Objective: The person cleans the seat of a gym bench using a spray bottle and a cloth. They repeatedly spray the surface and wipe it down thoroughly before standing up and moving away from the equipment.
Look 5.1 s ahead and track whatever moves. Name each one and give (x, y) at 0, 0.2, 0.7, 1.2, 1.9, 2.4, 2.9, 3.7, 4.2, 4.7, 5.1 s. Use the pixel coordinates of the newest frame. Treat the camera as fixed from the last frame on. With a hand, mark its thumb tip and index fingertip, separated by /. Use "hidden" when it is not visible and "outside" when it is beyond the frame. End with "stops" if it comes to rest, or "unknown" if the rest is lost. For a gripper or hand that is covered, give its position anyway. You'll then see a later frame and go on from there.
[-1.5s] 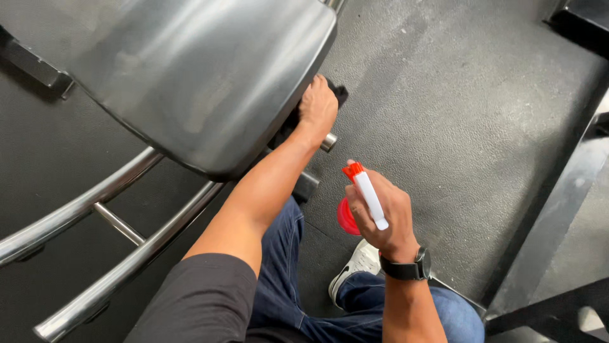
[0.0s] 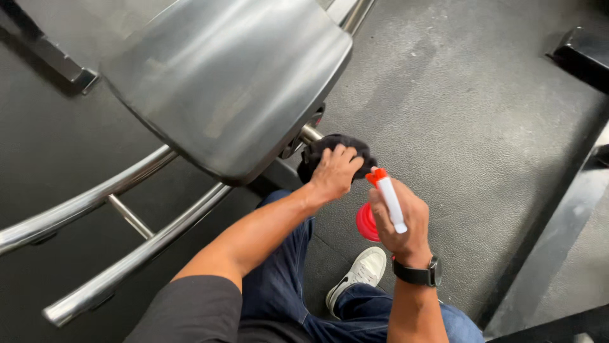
black cleaning cloth: (335, 155) (352, 107) (324, 128) (315, 172) outside outside outside outside outside outside outside
red spray bottle with white nozzle: (381, 208) (373, 207) (381, 202) (400, 175) outside outside outside outside outside outside outside
left hand: (351, 167)/(358, 163) (355, 116)/(353, 118) (321, 136)/(325, 126) (314, 172)/(306, 145) outside outside outside outside outside unknown
right hand: (370, 193)/(371, 182) (365, 190)/(363, 177) (375, 184)/(372, 184) (403, 156)/(413, 142) (413, 337)/(439, 308) outside outside outside outside outside outside

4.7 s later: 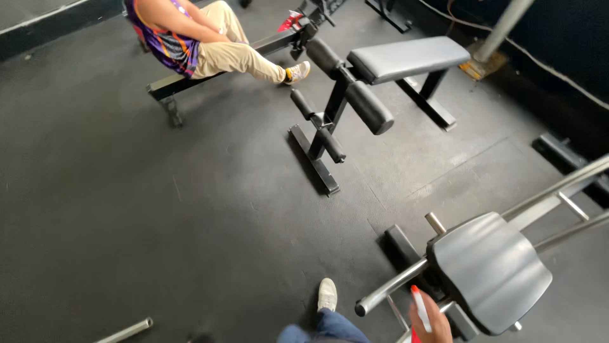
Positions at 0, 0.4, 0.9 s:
black cleaning cloth: (275, 322) (315, 230) (341, 203)
red spray bottle with white nozzle: (420, 316) (360, 265) (343, 228)
right hand: (411, 306)/(414, 288) (356, 263)/(352, 249) (337, 223)/(331, 212)

